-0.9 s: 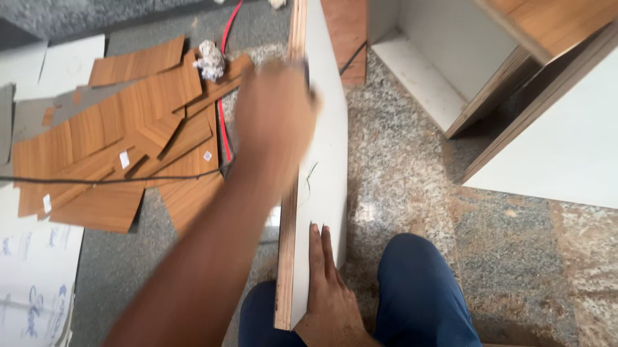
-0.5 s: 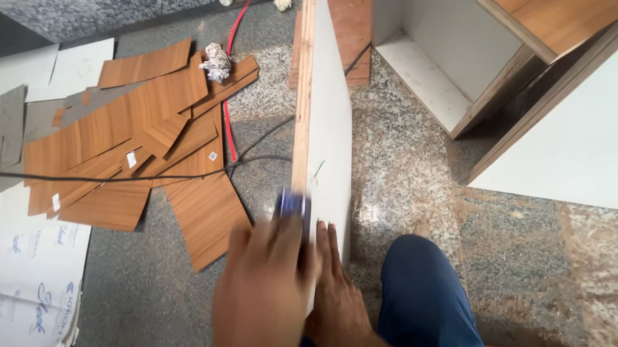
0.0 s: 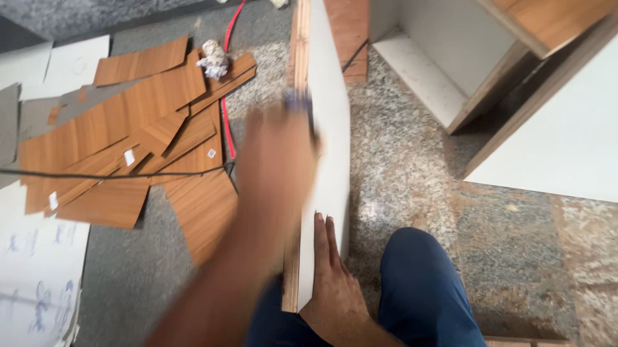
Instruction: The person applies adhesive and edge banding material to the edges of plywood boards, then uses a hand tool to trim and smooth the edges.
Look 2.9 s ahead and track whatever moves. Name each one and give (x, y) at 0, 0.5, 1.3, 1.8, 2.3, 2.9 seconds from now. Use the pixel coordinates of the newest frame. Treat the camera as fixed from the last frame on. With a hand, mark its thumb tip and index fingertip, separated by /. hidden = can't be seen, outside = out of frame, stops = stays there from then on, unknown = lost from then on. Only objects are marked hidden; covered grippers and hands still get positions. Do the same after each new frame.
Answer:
white laminated plywood board: (323, 159) (316, 155) (314, 166) (316, 174) (314, 176) (329, 168)
blue and red hand plane: (301, 118) (280, 149) (251, 192) (268, 283) (295, 252) (307, 118)
left hand: (307, 130)/(296, 116) (313, 71)/(299, 65) (250, 163)/(257, 166) (267, 268)/(270, 252) (315, 292)/(298, 272) (329, 153)/(309, 137)
right hand: (295, 293)/(322, 217) (287, 288)/(322, 212) (291, 320)/(297, 252) (295, 295)/(307, 236) (295, 282)/(322, 217) (291, 282)/(318, 217)

